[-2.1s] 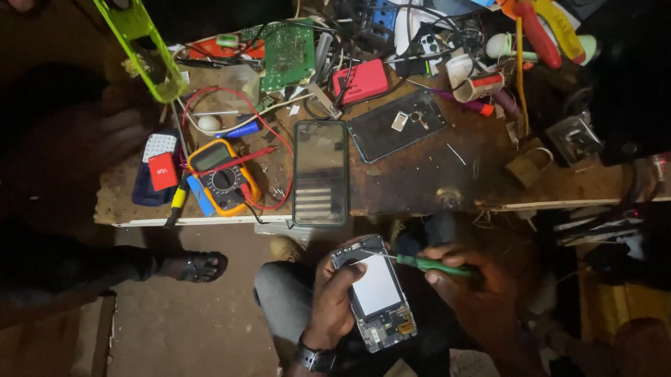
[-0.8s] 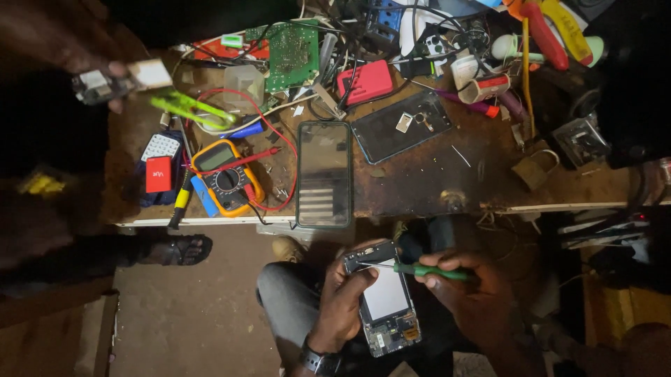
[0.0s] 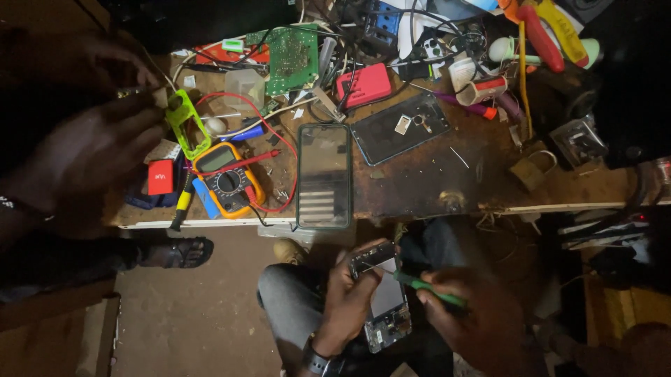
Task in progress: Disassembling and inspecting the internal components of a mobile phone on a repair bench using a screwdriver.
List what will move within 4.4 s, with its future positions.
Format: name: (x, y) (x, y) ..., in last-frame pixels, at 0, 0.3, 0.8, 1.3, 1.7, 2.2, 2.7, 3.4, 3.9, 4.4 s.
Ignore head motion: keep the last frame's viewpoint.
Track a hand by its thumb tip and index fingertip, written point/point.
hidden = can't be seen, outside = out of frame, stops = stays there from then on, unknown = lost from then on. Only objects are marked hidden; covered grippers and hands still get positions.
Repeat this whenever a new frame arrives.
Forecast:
opened smartphone: (382, 296) (382, 298) (379, 296) (377, 294) (376, 292) (374, 292) (374, 298) (356, 286) (352, 289) (356, 271)
green screwdriver: (417, 284) (392, 277) (374, 270) (377, 267) (377, 266) hidden hidden hidden hidden hidden
left hand: (381, 267)/(388, 241) (378, 269)/(383, 241) (375, 265)/(378, 238) (375, 264)/(377, 235) (372, 264)/(377, 235) (365, 258)/(374, 233) (367, 258)/(374, 248) (344, 249)/(349, 219) (343, 248)/(347, 221) (334, 236)/(351, 218)
right hand: (424, 292)/(428, 284) (416, 304)/(404, 293) (401, 297)/(379, 276) (390, 289)/(392, 272) (383, 288)/(390, 276) (390, 283)/(380, 268) (381, 286)/(363, 266) (356, 269)/(350, 257) (344, 272)/(338, 262) (508, 157)/(509, 148)

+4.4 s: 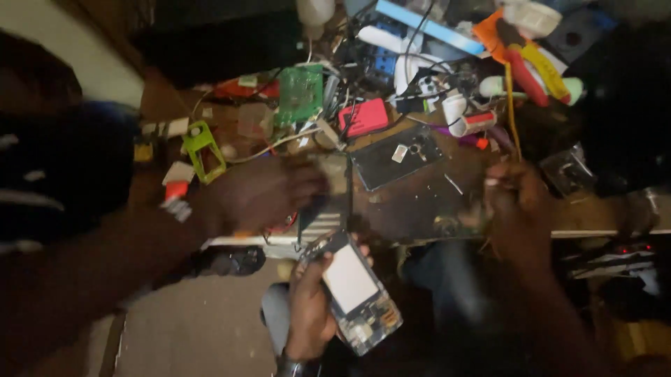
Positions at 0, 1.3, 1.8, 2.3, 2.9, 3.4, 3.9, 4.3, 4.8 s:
opened smartphone: (352, 290) (358, 290) (352, 290) (375, 296) (369, 317) (352, 289) (350, 257) (350, 262) (348, 262)
phone back cover: (396, 157) (396, 157) (396, 157) (396, 157) (397, 164) (412, 181) (379, 230) (357, 248) (352, 253)
white SIM card tray: (399, 153) (402, 149) (324, 189) stops
left hand: (332, 256)/(349, 239) (322, 265)/(331, 257) (318, 273)/(320, 263) (281, 312)/(335, 308) (358, 316)/(366, 286) (344, 280)/(328, 258) (346, 261)/(323, 235) (347, 267)/(320, 242) (343, 267)/(314, 244)
right hand: (494, 185)/(494, 177) (400, 157)/(412, 147) (344, 176)/(345, 179) (403, 270)/(388, 249) (403, 168)/(416, 182) (439, 186)/(447, 176) (393, 239)/(389, 229) (382, 251)/(375, 239) (379, 255)/(364, 245)

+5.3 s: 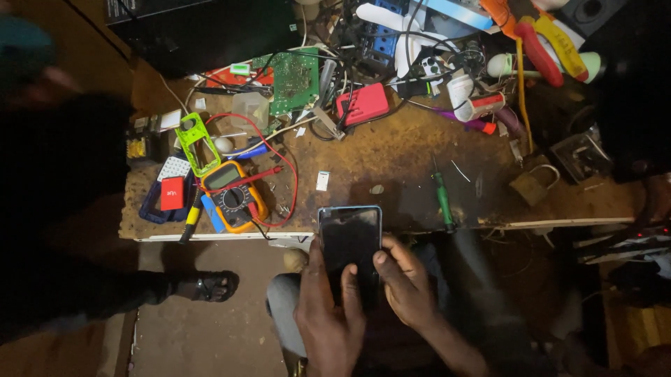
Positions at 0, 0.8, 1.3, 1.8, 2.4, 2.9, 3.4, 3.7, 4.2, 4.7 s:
opened smartphone: (353, 260) (370, 257) (375, 271) (376, 285) (380, 298) (395, 301) (383, 323) (381, 335) (378, 354) (387, 370)
phone back cover: (353, 257) (368, 257) (371, 268) (374, 282) (381, 294) (393, 296) (385, 321) (384, 335) (378, 368) outside
left hand: (351, 270)/(316, 242) (365, 280)/(334, 256) (360, 299)/(360, 273) (372, 305)/(372, 280) (381, 312)/(373, 280) (374, 332)/(371, 333) (380, 344)/(366, 317) (386, 342)/(380, 318) (383, 354)/(380, 345) outside/(386, 342)
right hand: (378, 253)/(360, 243) (384, 268)/(370, 241) (393, 280)/(366, 254) (381, 285)/(364, 264) (391, 291)/(373, 285) (421, 269)/(401, 266) (413, 308)/(411, 311) (393, 330)/(390, 311) (394, 352)/(384, 332) (399, 359)/(395, 345)

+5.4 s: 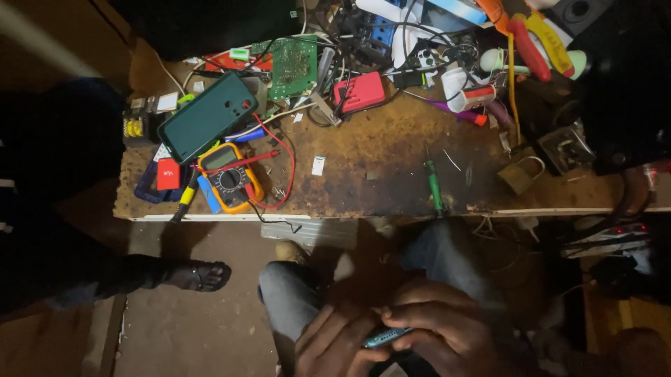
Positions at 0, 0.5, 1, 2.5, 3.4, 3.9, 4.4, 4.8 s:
opened smartphone: (386, 337) (390, 333) (383, 328) (351, 324) (376, 321) (391, 284) (388, 307) (388, 315)
phone back cover: (386, 337) (390, 333) (383, 328) (351, 324) (376, 321) (391, 284) (388, 307) (388, 315)
left hand: (382, 350)/(386, 315) (387, 328)/(388, 322) (379, 335)/(364, 317) (347, 321)/(343, 298) (374, 336)/(364, 306) (379, 320)/(368, 302) (377, 326)/(365, 296) (382, 333)/(366, 307)
right hand: (391, 330)/(388, 318) (395, 326)/(390, 320) (389, 331)/(390, 313) (372, 331)/(381, 314) (398, 319)/(397, 295) (423, 252)/(404, 247) (404, 304)/(398, 288) (405, 312)/(400, 297)

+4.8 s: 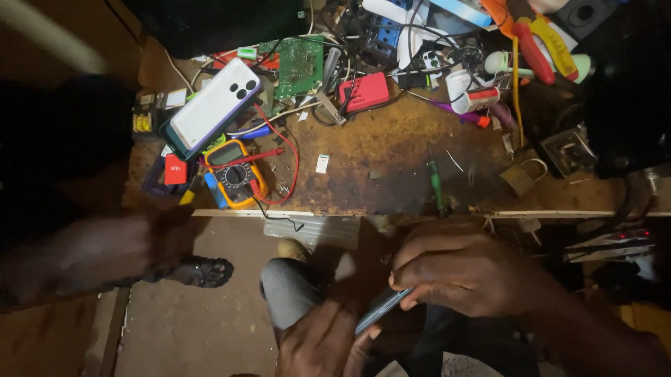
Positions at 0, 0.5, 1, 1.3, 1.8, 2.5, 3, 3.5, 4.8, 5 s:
opened smartphone: (384, 308) (381, 315) (366, 319) (368, 317) (375, 312) (363, 345) (365, 310) (419, 234) (426, 263) (422, 268)
phone back cover: (384, 308) (381, 315) (366, 319) (368, 317) (375, 312) hidden hidden hidden hidden hidden
left hand: (377, 325)/(362, 301) (381, 328)/(373, 282) (373, 334)/(357, 297) (362, 337)/(352, 311) (359, 332)/(357, 316) (345, 268)/(335, 272) (312, 316)/(308, 303) (358, 245)/(367, 239) (345, 183)/(344, 170) (339, 201)/(350, 170)
right hand: (399, 304)/(395, 290) (397, 313)/(395, 296) (391, 312)/(390, 293) (391, 310)/(392, 297) (405, 304)/(402, 284) (370, 353)/(365, 330) (405, 308)/(401, 284) (431, 225)/(414, 218) (432, 236)/(409, 225) (431, 244)/(423, 235)

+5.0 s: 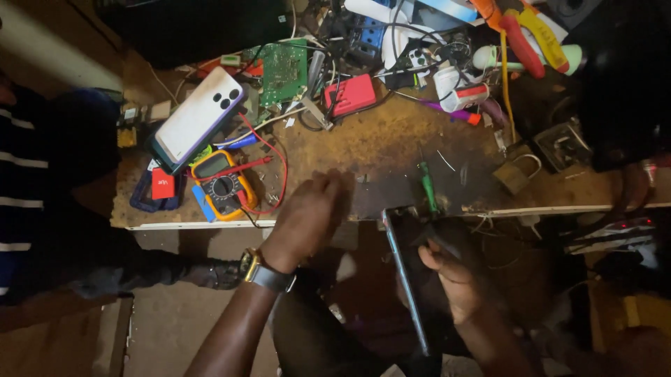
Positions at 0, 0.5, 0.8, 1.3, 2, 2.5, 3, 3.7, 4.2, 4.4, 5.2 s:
opened smartphone: (415, 279) (417, 276) (416, 274) (418, 273) (406, 274) (395, 275) (394, 276) (380, 286) (387, 286) (388, 288) (361, 267)
left hand: (330, 211)/(339, 179) (327, 218)/(345, 188) (328, 224)/(348, 195) (347, 223)/(358, 208) (344, 238)/(330, 243) (348, 245)/(336, 262) (353, 253)/(354, 248) (336, 262)/(345, 254) (347, 266)/(349, 258) (341, 267)/(353, 258) (312, 251)/(321, 237)
right hand: (424, 253)/(415, 244) (422, 250)/(421, 241) (422, 248)/(415, 242) (426, 249)/(421, 234) (413, 256)/(399, 234) (399, 261)/(393, 237) (396, 259)/(380, 232) (379, 266)/(367, 238) (387, 267)/(371, 243) (390, 266)/(371, 244) (357, 243)/(343, 224)

